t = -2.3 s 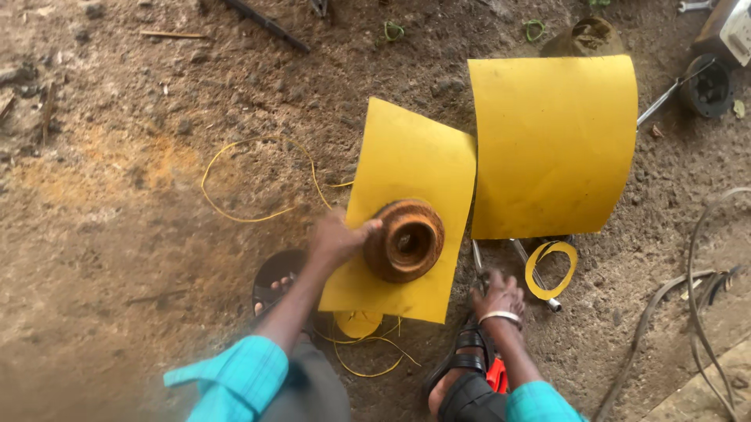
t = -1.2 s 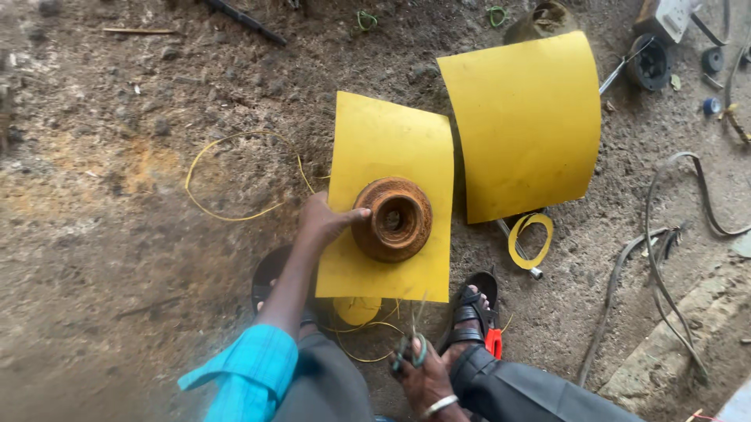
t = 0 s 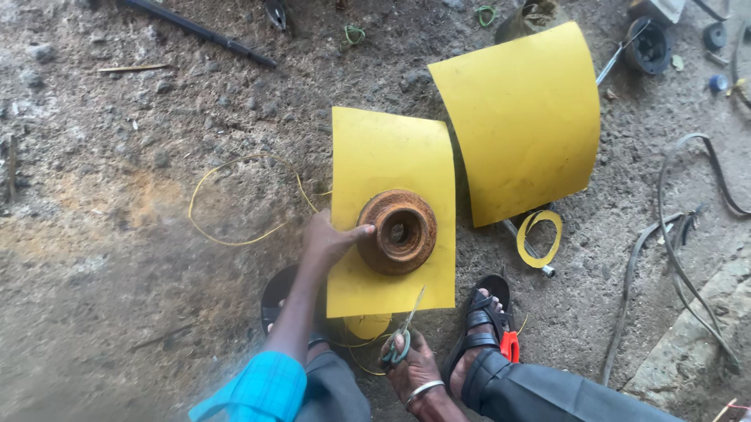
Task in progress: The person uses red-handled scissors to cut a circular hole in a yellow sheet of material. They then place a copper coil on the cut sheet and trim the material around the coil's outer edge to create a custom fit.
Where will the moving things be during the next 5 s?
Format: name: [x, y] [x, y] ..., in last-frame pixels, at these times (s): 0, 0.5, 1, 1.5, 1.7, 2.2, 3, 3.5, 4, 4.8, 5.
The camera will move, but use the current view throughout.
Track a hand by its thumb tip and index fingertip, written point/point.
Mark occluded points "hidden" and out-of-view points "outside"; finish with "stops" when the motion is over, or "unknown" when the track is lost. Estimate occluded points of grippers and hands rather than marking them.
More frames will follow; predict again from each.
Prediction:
green-handled scissors: [405, 327] [420, 318] [422, 300] [424, 285] [423, 283] [432, 266] [440, 233] [441, 228] [437, 219] stops
rusty round metal disc: [397, 232] [405, 237] [401, 228] [399, 230] [399, 228] [398, 229] [396, 234] [398, 244] stops
left hand: [373, 232]/[354, 219] [380, 234]/[362, 216] [375, 227]/[359, 214] [370, 225]/[356, 217] [370, 223]/[356, 215] [369, 226]/[353, 216] [366, 231]/[352, 220] [370, 241]/[353, 227] [370, 246]/[352, 232] [374, 249]/[354, 233] [376, 249]/[353, 233]
right hand: [399, 337]/[401, 331] [412, 327]/[414, 320] [416, 307]/[420, 298] [422, 289]/[424, 280] [420, 288]/[423, 279] [430, 274]/[432, 262] [444, 243]/[440, 230] [447, 240]/[440, 228] [445, 231]/[439, 219] [442, 224]/[434, 212] [446, 224]/[440, 214]

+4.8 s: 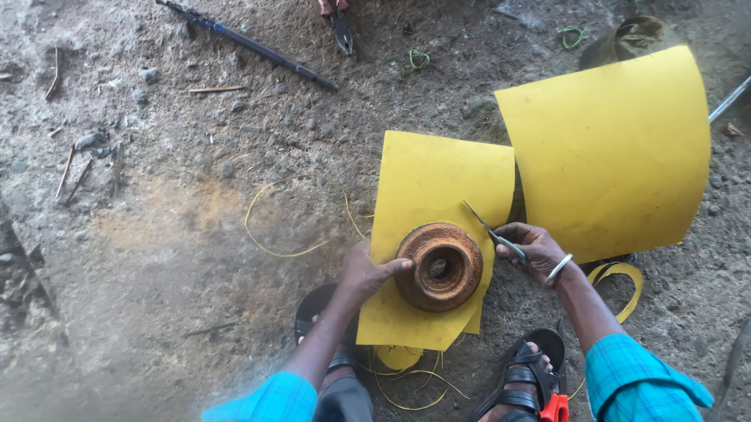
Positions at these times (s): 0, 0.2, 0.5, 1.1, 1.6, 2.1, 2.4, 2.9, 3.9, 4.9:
green-handled scissors: [493, 236] [496, 236] [488, 224] [490, 223] [492, 222] [489, 232] [482, 222] [477, 210] [469, 208] [451, 216]
smaller yellow sheet: [437, 238] [435, 240] [441, 235] [441, 232] [440, 234] [452, 244] [448, 241] [445, 232] [442, 247] [448, 249]
rusty round metal disc: [438, 267] [438, 265] [441, 268] [441, 267] [441, 266] [463, 269] stops
left hand: [411, 264]/[396, 245] [412, 264]/[395, 244] [415, 268]/[401, 247] [421, 275]/[398, 252] [413, 256]/[401, 243] [404, 236]/[383, 226] [415, 237]/[396, 228] [406, 243]/[383, 226] [407, 246]/[393, 230] [418, 258]/[404, 254]
right hand: [500, 248]/[494, 234] [505, 248]/[500, 236] [497, 237]/[491, 224] [502, 235]/[492, 221] [503, 236]/[489, 221] [502, 239]/[484, 227] [496, 236]/[478, 221] [495, 225]/[475, 210] [489, 216]/[467, 205] [474, 225]/[454, 211]

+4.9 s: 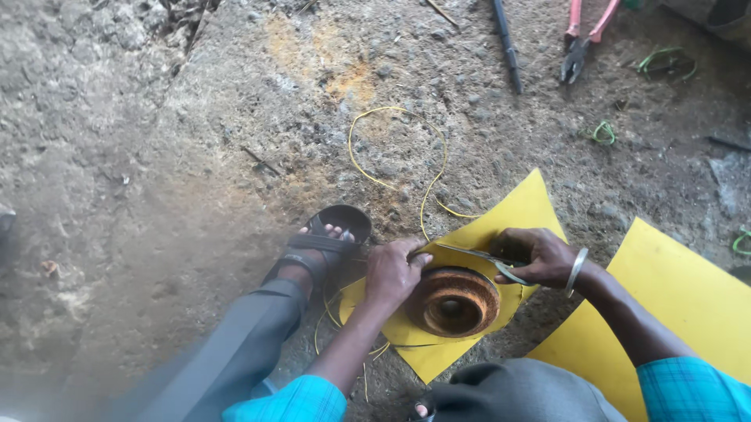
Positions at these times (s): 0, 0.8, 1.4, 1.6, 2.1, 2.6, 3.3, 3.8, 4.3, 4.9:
green-handled scissors: [488, 258] [476, 252] [467, 247] [453, 244] [445, 247] [441, 249] [501, 230] [629, 328] [486, 352] [448, 365]
smaller yellow sheet: [458, 277] [459, 282] [467, 275] [468, 272] [466, 273] [478, 271] [483, 265] [510, 271] [524, 244] [521, 245]
left hand: [430, 257]/[424, 244] [426, 270]/[379, 216] [403, 281]/[369, 227] [398, 280]/[368, 227] [388, 278]/[360, 246] [390, 281]/[383, 271] [391, 271]/[385, 262] [417, 277]/[417, 281] [446, 295]/[427, 282] [438, 294]/[432, 289]
right hand: [498, 283]/[494, 258] [492, 271]/[483, 250] [484, 256]/[475, 244] [477, 250]/[461, 240] [468, 259]/[455, 243] [466, 264]/[454, 241] [526, 255]/[503, 218] [633, 341]/[627, 324] [471, 346]/[475, 348] [437, 365]/[444, 356]

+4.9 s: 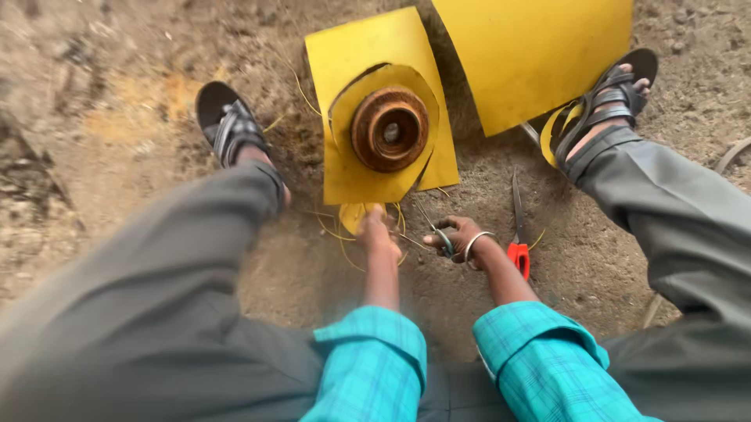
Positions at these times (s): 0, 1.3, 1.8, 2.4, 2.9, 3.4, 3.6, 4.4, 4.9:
green-handled scissors: [438, 232] [450, 215] [457, 206] [438, 219] [466, 218] [426, 211] [420, 211] [410, 214] [406, 214]
smaller yellow sheet: [380, 108] [387, 117] [394, 120] [386, 112] [381, 127] stops
rusty round metal disc: [390, 129] [398, 142] [405, 143] [397, 133] [387, 145] stops
left hand: [377, 201]/[373, 203] [404, 168]/[436, 139] [408, 171]/[430, 143] [405, 160]/[432, 137] [385, 137]/[417, 136] [386, 142]/[414, 131] [387, 142]/[415, 131] [388, 148]/[414, 136] [385, 149]/[415, 137]
right hand: [426, 241]/[434, 230] [436, 221]/[445, 218] [443, 209]/[449, 212] [429, 232]/[437, 221] [471, 235]/[464, 222] [431, 227]/[427, 214] [425, 228]/[425, 216] [410, 229]/[409, 216] [405, 228]/[408, 217]

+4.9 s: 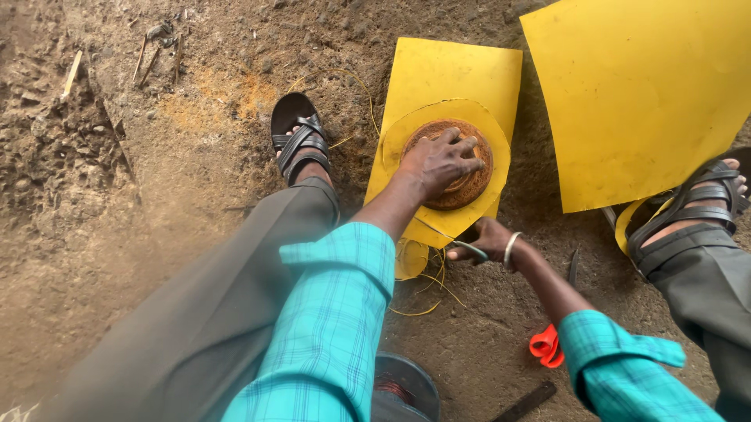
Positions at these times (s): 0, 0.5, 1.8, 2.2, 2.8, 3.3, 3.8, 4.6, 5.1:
green-handled scissors: [454, 241] [460, 259] [451, 243] [451, 248] [463, 243] [464, 239] [464, 240] [475, 234] [482, 226]
smaller yellow sheet: [446, 141] [444, 145] [466, 148] stops
rusty round metal disc: [447, 164] [446, 164] [474, 155] stops
left hand: [446, 172]/[481, 164] [437, 162]/[482, 158] [502, 181]/[488, 128] [502, 182]/[488, 128] stops
right hand: [450, 257]/[456, 243] [446, 273]/[450, 255] [450, 236]/[436, 237] [441, 236]/[438, 247] [456, 234]/[454, 245] [458, 228]/[452, 241] [456, 228]/[468, 236] [462, 223]/[465, 229] [471, 218]/[469, 224]

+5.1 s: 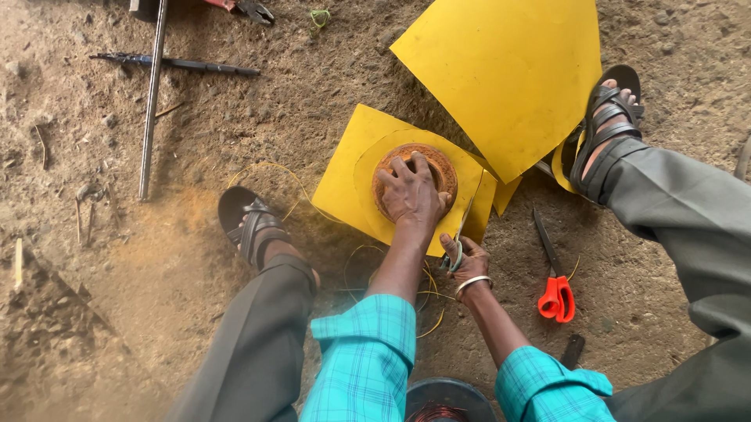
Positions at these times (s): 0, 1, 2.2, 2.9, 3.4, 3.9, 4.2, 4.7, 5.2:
green-handled scissors: [458, 238] [467, 220] [478, 191] [493, 213] [500, 206] [485, 219] [480, 218] [474, 222] [469, 227]
smaller yellow sheet: [404, 181] [404, 176] [406, 177] [404, 176] [390, 173] [393, 162] stops
right hand: [443, 236]/[447, 240] [449, 225]/[454, 229] [460, 203]/[483, 197] [485, 224]/[487, 212] [517, 223]/[494, 207] [499, 232]/[482, 212] [494, 232]/[475, 211] [485, 237]/[467, 216] [478, 243]/[455, 219]

